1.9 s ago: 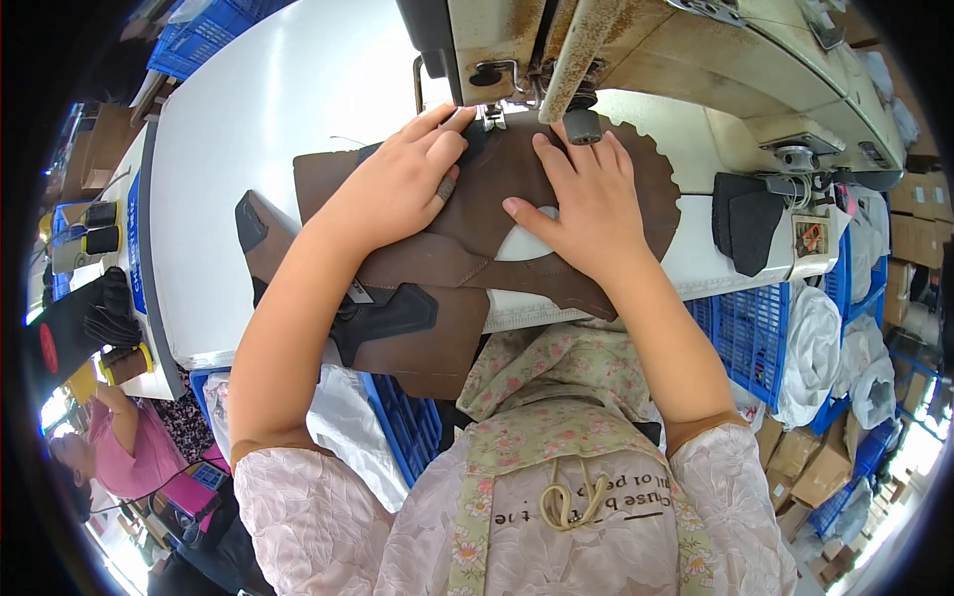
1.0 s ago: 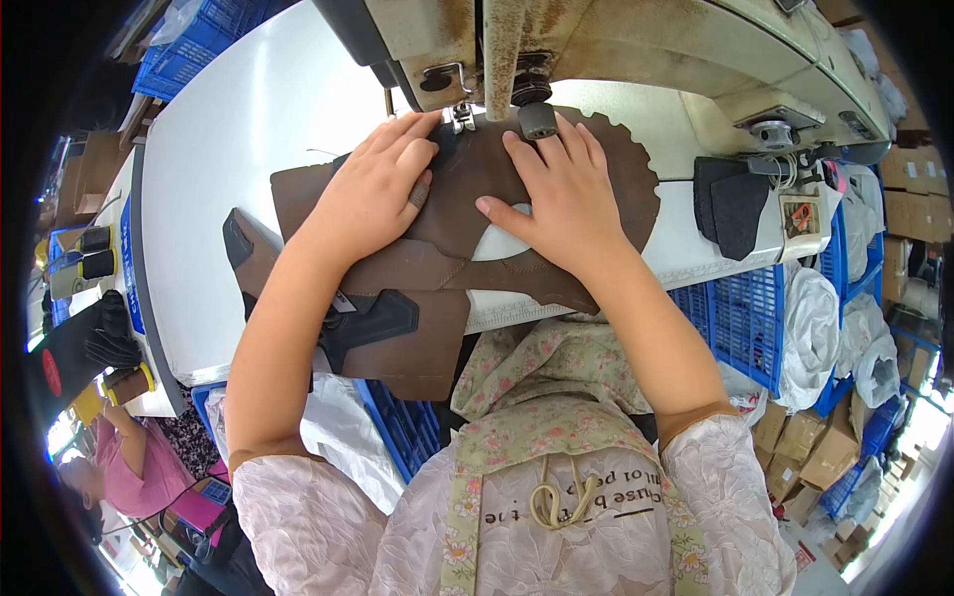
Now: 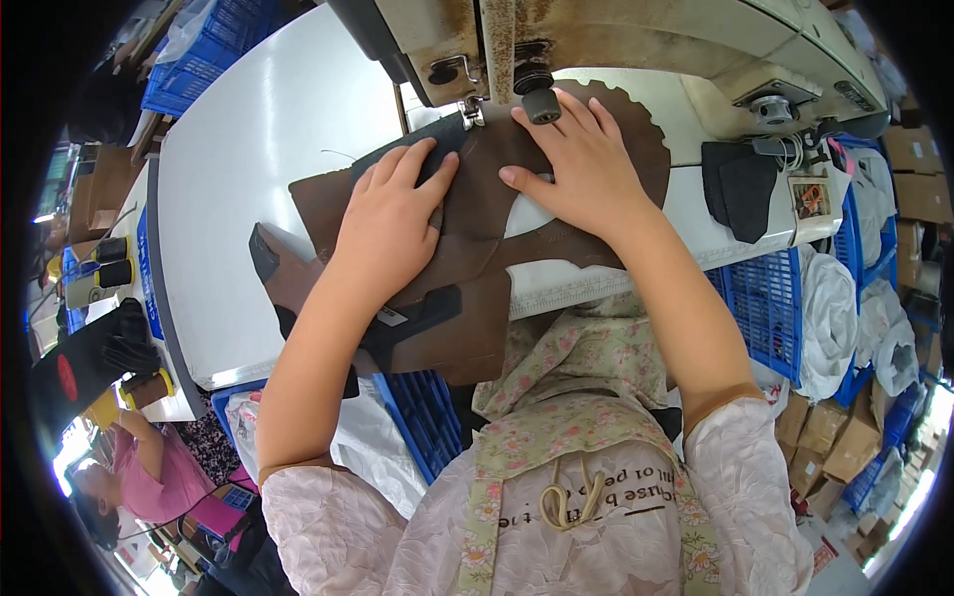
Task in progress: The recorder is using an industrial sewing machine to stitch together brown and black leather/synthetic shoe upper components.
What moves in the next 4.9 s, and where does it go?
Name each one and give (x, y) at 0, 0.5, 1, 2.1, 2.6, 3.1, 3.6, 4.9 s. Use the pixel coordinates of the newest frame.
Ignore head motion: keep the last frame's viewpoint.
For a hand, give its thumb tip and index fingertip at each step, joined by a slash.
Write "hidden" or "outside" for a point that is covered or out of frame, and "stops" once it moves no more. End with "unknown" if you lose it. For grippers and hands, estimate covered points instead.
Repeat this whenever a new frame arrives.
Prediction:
brown and black shoe upper: (474, 221) (483, 215) (494, 210) (523, 204) (515, 204) (516, 200) (518, 194) (518, 183)
left hand: (416, 207)/(451, 156) (431, 216)/(449, 165) (417, 236)/(452, 164) (468, 210)/(480, 150) (467, 211)/(489, 162) (467, 195)/(487, 154) (459, 206)/(487, 165) (465, 200)/(480, 167)
right hand: (509, 173)/(528, 114) (515, 161)/(522, 103) (514, 159)/(514, 125) (526, 135)/(514, 96) (528, 198)/(518, 166) (536, 189)/(523, 160) (540, 175)/(581, 161) (566, 304)/(535, 240)

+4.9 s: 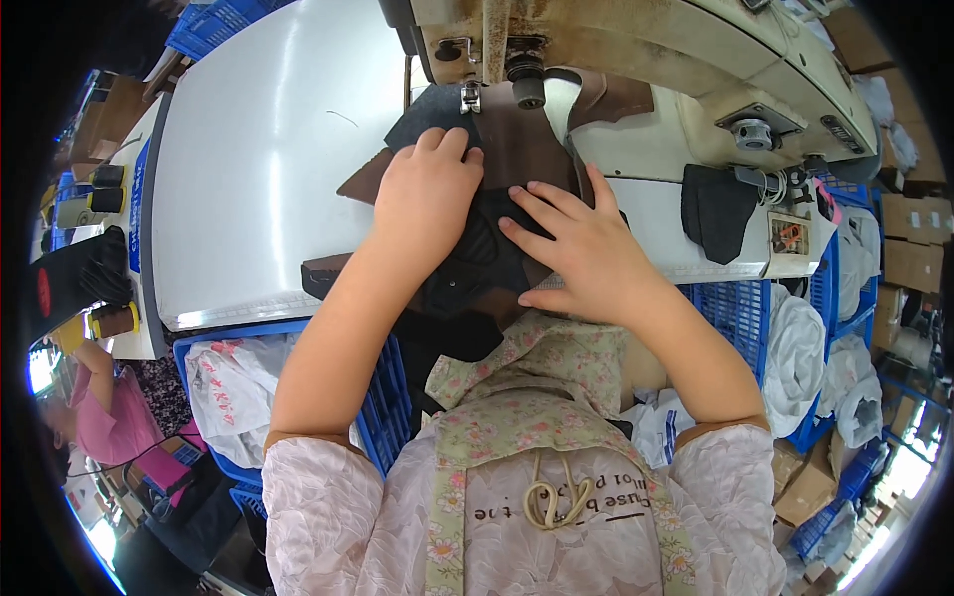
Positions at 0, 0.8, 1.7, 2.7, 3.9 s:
brown and black shoe upper: (504, 171) (485, 153) (488, 136) (494, 144) (488, 134)
left hand: (452, 179)/(472, 151) (442, 136)/(450, 135) (427, 125)/(447, 117) (417, 148)/(441, 135) (410, 161)/(461, 142)
right hand: (531, 294)/(511, 227) (490, 271)/(476, 200) (470, 253)/(471, 179) (505, 210)/(527, 149) (457, 208)/(478, 174)

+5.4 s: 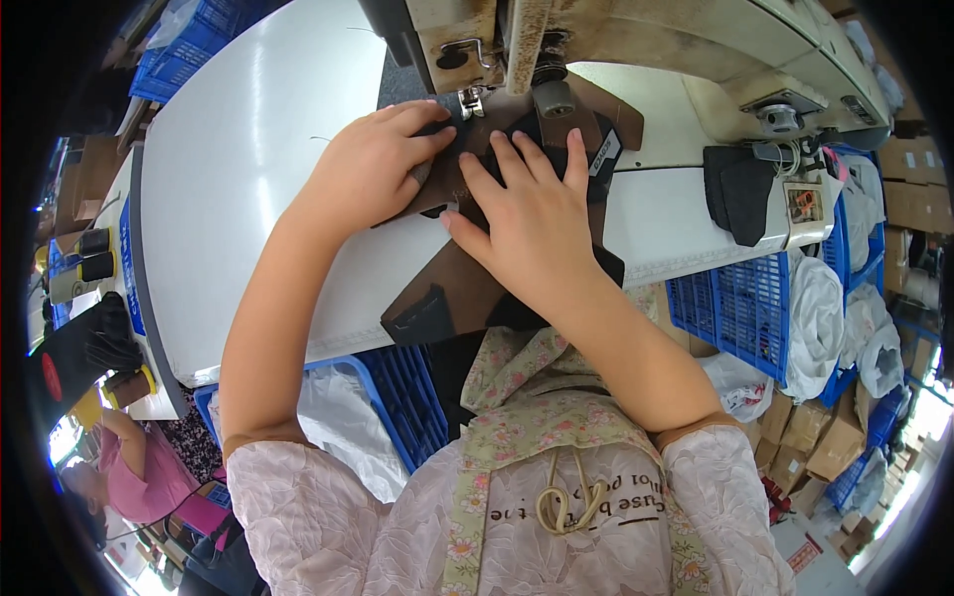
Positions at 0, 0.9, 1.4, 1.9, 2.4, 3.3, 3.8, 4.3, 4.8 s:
left hand: (413, 157)/(448, 132) (406, 156)/(449, 115) (432, 161)/(448, 125) (444, 158)/(454, 131) (442, 159)/(458, 127) (419, 161)/(448, 138) (421, 160)/(449, 132) (425, 152)/(446, 133) (429, 134)/(446, 114)
right hand: (456, 218)/(475, 160) (463, 194)/(475, 143) (521, 165)/(500, 133) (490, 180)/(487, 173) (476, 176)/(476, 158) (489, 187)/(474, 165) (497, 190)/(478, 164) (500, 189)/(478, 159) (501, 179)/(468, 142)

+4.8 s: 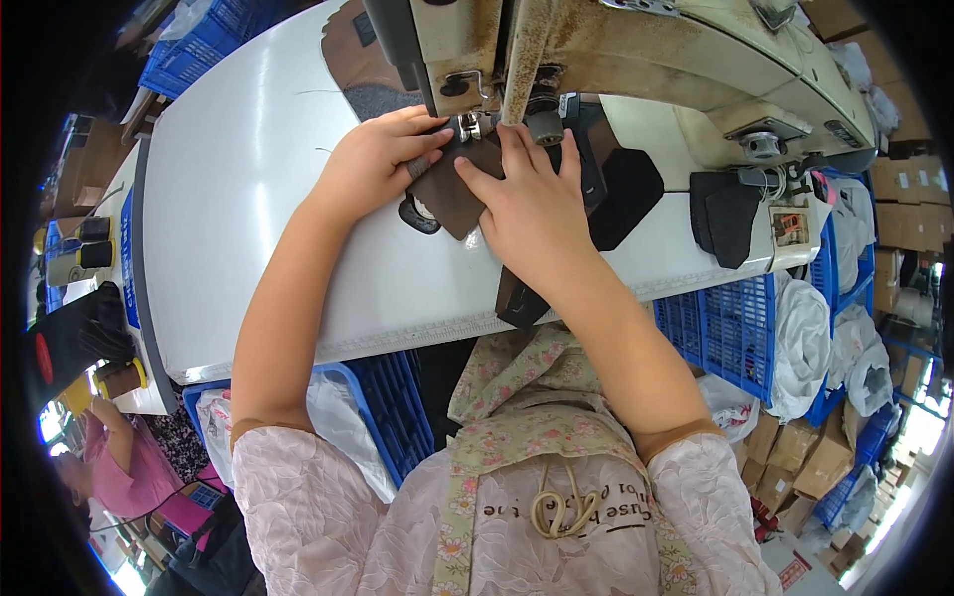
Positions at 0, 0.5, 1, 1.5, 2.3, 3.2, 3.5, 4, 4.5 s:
left hand: (429, 153)/(446, 135) (426, 142)/(443, 122) (428, 143)/(447, 122) (436, 170)/(445, 132) (391, 186)/(435, 144) (400, 198)/(435, 151) (403, 196)/(439, 147) (401, 194)/(437, 146) (407, 197)/(441, 159)
right hand: (495, 200)/(466, 162) (488, 191)/(462, 151) (478, 191)/(462, 153) (521, 174)/(485, 149) (493, 199)/(491, 163) (506, 189)/(487, 163) (512, 185)/(489, 164) (515, 185)/(488, 164) (514, 194)/(492, 176)

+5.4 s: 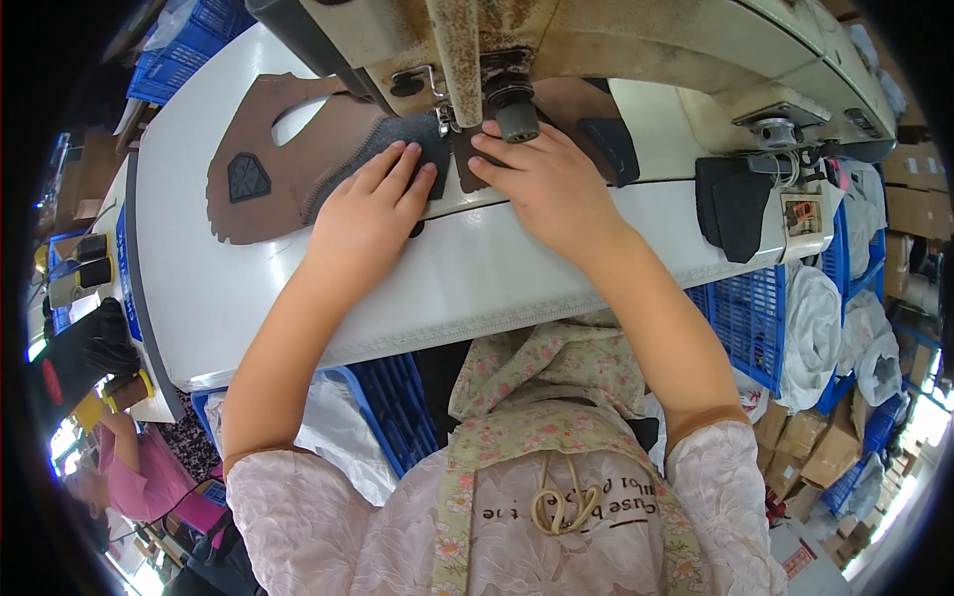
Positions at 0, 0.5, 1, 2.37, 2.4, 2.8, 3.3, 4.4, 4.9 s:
brown and black shoe upper: (432, 137) (429, 128) (427, 128) (413, 123) (412, 123) (411, 126) (401, 121) (398, 112) (394, 108)
left hand: (389, 211)/(426, 163) (402, 194)/(431, 143) (390, 198)/(423, 164) (412, 187)/(434, 156) (413, 187)/(435, 155) (407, 190)/(429, 159) (416, 165)/(428, 144) (415, 149)/(422, 131) (405, 155)/(421, 136)
right hand: (503, 182)/(477, 163) (507, 168)/(479, 153) (505, 165)/(474, 151) (487, 154)/(471, 146) (489, 153)/(472, 146) (492, 153)/(468, 146) (494, 145)/(477, 137) (491, 131)/(473, 124) (491, 130)/(473, 123)

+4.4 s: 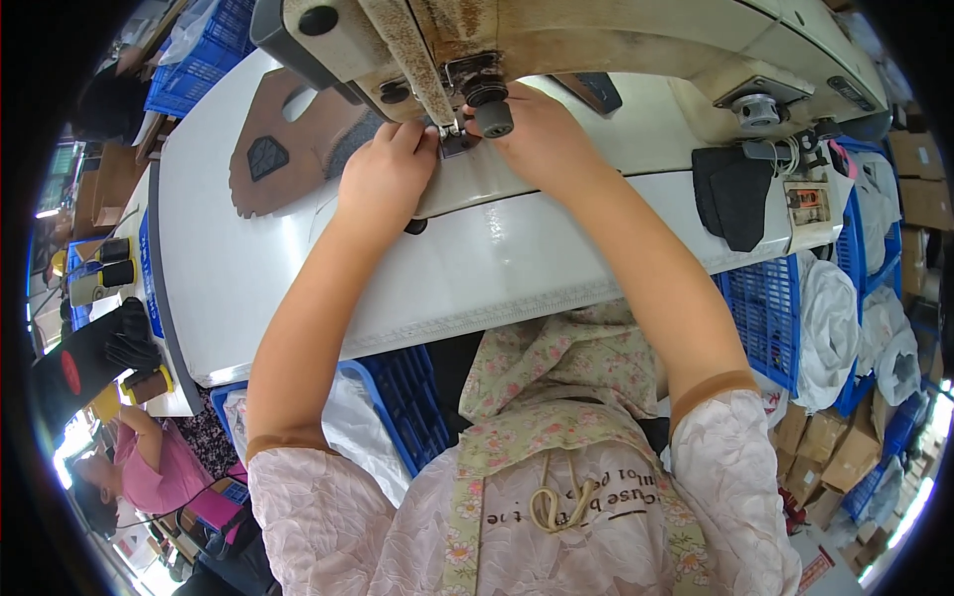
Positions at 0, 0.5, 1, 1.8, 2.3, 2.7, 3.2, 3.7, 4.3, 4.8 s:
brown and black shoe upper: (402, 119) (399, 116) (396, 115) (396, 113) (394, 113) (393, 109) (387, 108) (385, 113) stops
gray sewing machine handwheel: (868, 125) (868, 125) (868, 125) (868, 125) (868, 125) (868, 125) (868, 125) (868, 125) (849, 89) (848, 90)
left hand: (421, 154)/(427, 136) (412, 160)/(426, 142) (414, 161)/(430, 141) (416, 161)/(431, 139) (414, 159)/(431, 138) (407, 158)/(430, 138) (403, 158)/(429, 137) (400, 152)/(424, 132) (409, 152)/(431, 129) (403, 157)/(426, 133)
right hand: (490, 134)/(473, 128) (490, 132)/(473, 126) (493, 133)/(475, 127) (493, 133)/(474, 126) (493, 133)/(473, 128) (487, 129)/(470, 126) (482, 127)/(467, 126) (727, 163)/(726, 146) (872, 112)/(842, 118) unknown

